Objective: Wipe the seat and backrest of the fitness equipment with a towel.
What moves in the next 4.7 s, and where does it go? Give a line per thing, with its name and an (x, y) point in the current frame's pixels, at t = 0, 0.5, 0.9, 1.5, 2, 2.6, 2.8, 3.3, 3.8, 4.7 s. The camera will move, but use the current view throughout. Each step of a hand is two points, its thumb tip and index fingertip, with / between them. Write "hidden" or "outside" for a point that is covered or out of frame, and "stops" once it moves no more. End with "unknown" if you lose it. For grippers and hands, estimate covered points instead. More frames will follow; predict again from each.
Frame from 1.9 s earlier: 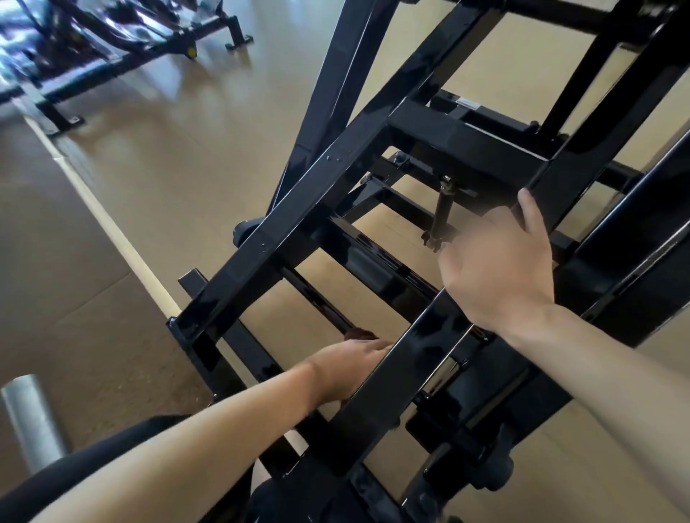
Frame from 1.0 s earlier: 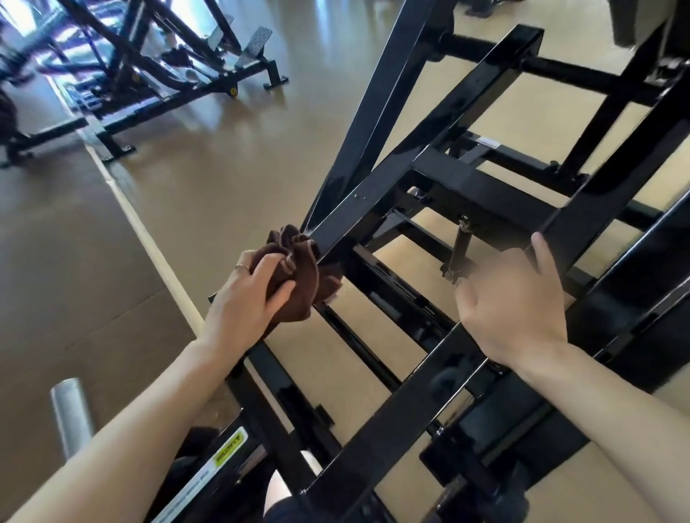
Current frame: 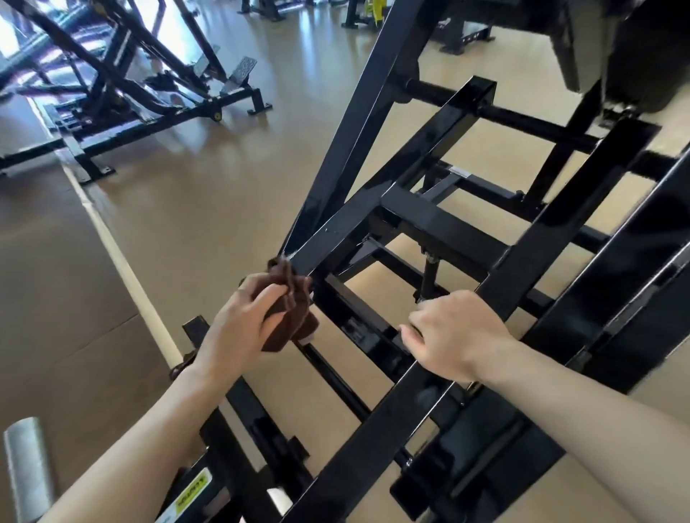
brown towel: (286, 307) (362, 231) (405, 179) (470, 118) (458, 136) (404, 178) (340, 249) (225, 374) (208, 449) (195, 506)
left hand: (288, 312)/(286, 293) (361, 240)/(365, 223) (416, 155)/(425, 137) (477, 107)/(477, 97) (464, 126)/(476, 99) (392, 173)/(392, 167) (330, 238)/(332, 227) (219, 370)/(217, 352) (214, 466)/(210, 442) (179, 510)/(174, 492)
right hand: (399, 319)/(430, 340) (426, 247)/(441, 223) (414, 247)/(436, 190) (421, 250)/(437, 191) (420, 255)/(437, 193) (431, 255)/(441, 197) (424, 256)/(436, 197) (422, 256)/(439, 195) (234, 464)/(246, 451) (209, 516)/(212, 439)

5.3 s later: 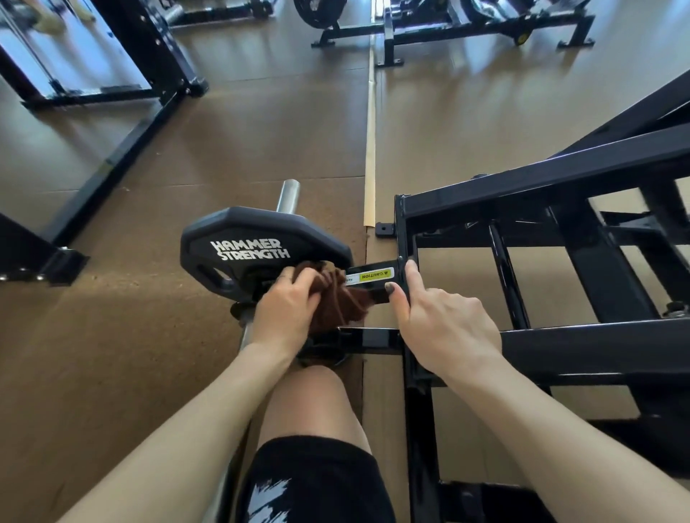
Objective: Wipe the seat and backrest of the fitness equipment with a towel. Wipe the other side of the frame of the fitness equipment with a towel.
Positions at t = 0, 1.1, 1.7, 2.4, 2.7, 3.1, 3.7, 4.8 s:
brown towel: (330, 295) (530, 161) hidden hidden hidden outside outside outside
left hand: (318, 285)/(316, 274) outside/(567, 7) unknown
right hand: (398, 284)/(413, 248) outside/(469, 31) unknown

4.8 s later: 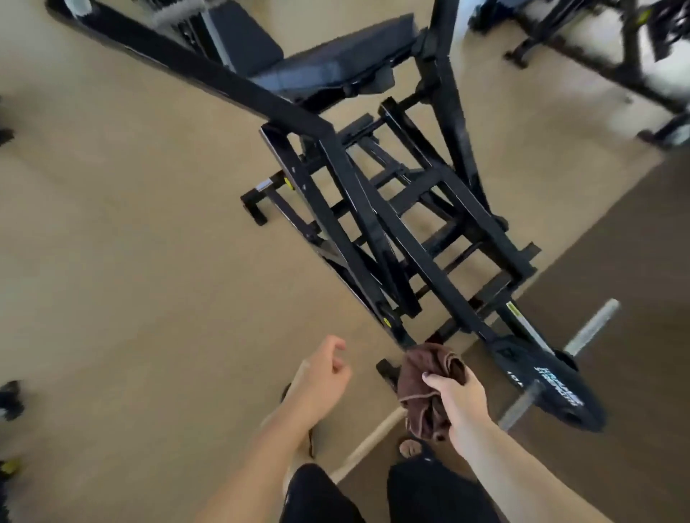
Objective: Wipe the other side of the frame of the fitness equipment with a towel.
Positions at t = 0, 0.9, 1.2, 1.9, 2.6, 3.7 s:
brown towel: (428, 388) (422, 347) (419, 344) (429, 335) (447, 318) (397, 369)
left hand: (345, 364)/(349, 349) (409, 331)/(410, 325) (412, 328)/(405, 326) (411, 323)/(402, 323) stops
right hand: (423, 373)/(438, 360) (414, 354)/(428, 338) (408, 347)/(424, 336) (421, 339)/(433, 329) (441, 321)/(453, 313) (390, 375)/(400, 363)

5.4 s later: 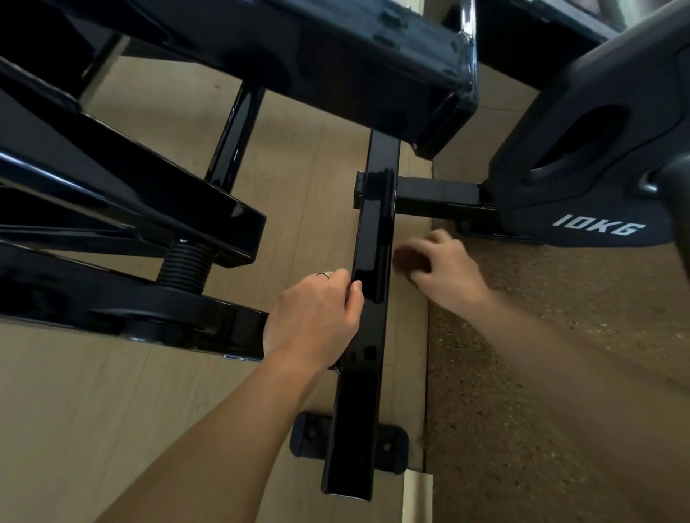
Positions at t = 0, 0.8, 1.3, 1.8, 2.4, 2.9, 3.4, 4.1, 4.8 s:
brown towel: (410, 260) (365, 156) (380, 152) (369, 243) (340, 284) (316, 327) (267, 367) (284, 341) (282, 331)
left hand: (356, 277)/(345, 302) (354, 277)/(343, 298) (354, 279)/(344, 301) (353, 280)/(345, 296) (167, 431)/(200, 376) (158, 402)/(105, 266) (156, 400)/(117, 264) (149, 399)/(117, 266) (122, 401)/(112, 269)
right hand: (411, 273)/(402, 242) (357, 175)/(340, 147) (350, 171)/(358, 166) (372, 255)/(360, 213) (337, 305)/(335, 261) (284, 294)/(283, 261) (252, 327)/(259, 290) (280, 351)/(283, 302) (271, 340)/(274, 294)

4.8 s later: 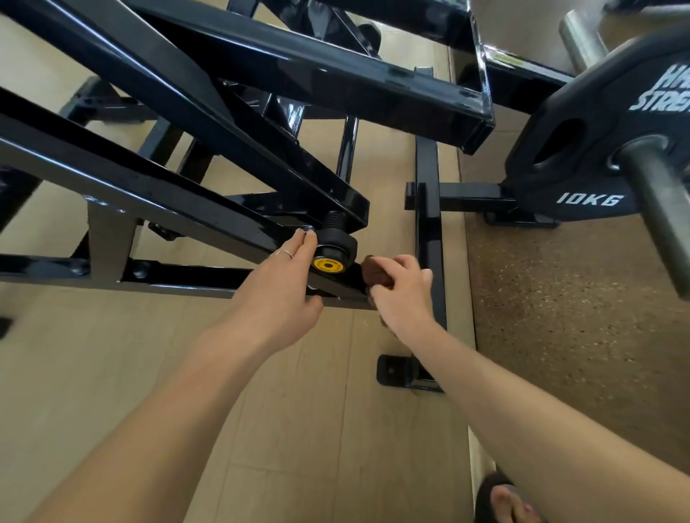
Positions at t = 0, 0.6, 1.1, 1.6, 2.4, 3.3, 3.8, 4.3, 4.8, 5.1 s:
brown towel: (378, 276) (365, 298) (350, 259) (275, 233) (245, 236) (66, 141) (221, 211) (181, 200) (188, 205) outside
left hand: (318, 289)/(313, 220) (309, 286)/(314, 218) (237, 252)/(225, 173) (177, 222)/(148, 176) (150, 211)/(135, 162) (34, 153)/(17, 110) (39, 157)/(26, 105) (43, 157)/(38, 99) (43, 164)/(36, 101) outside
right hand: (372, 282)/(372, 253) (359, 277)/(359, 247) (342, 250)/(347, 216) (249, 236)/(267, 199) (233, 231)/(248, 184) (50, 189)/(46, 95) (197, 247)/(223, 166) (167, 241)/(176, 149) (173, 249)/(178, 165) outside

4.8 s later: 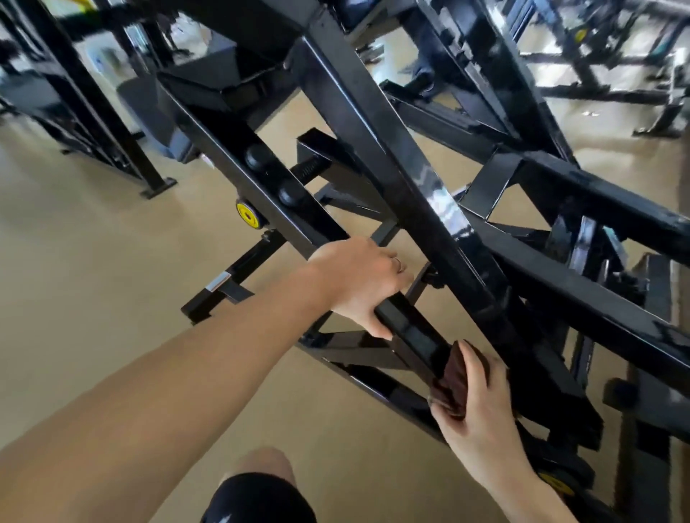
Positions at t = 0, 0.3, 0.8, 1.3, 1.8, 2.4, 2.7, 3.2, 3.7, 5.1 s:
brown towel: (456, 380) (377, 296) (377, 301) (303, 220) (301, 213) (281, 182) (287, 196) (288, 184) (221, 107) (262, 77)
left hand: (392, 333)/(389, 276) (321, 175)/(300, 153) (282, 139)/(262, 151) (275, 127)/(260, 152) (273, 126)/(263, 150) (200, 45)/(205, 60) (172, 43)/(205, 52) (168, 45)/(209, 54) (169, 46)/(209, 56) (138, 34)/(206, 48)
right hand: (430, 406)/(460, 345) (355, 320)/(380, 256) (350, 318)/(384, 263) (279, 236)/(316, 179) (270, 226)/(311, 182) (261, 195)/(283, 156) (276, 210)/(278, 169) (266, 135)/(279, 137) (188, 105)/(225, 71) (247, 30)/(267, 59)

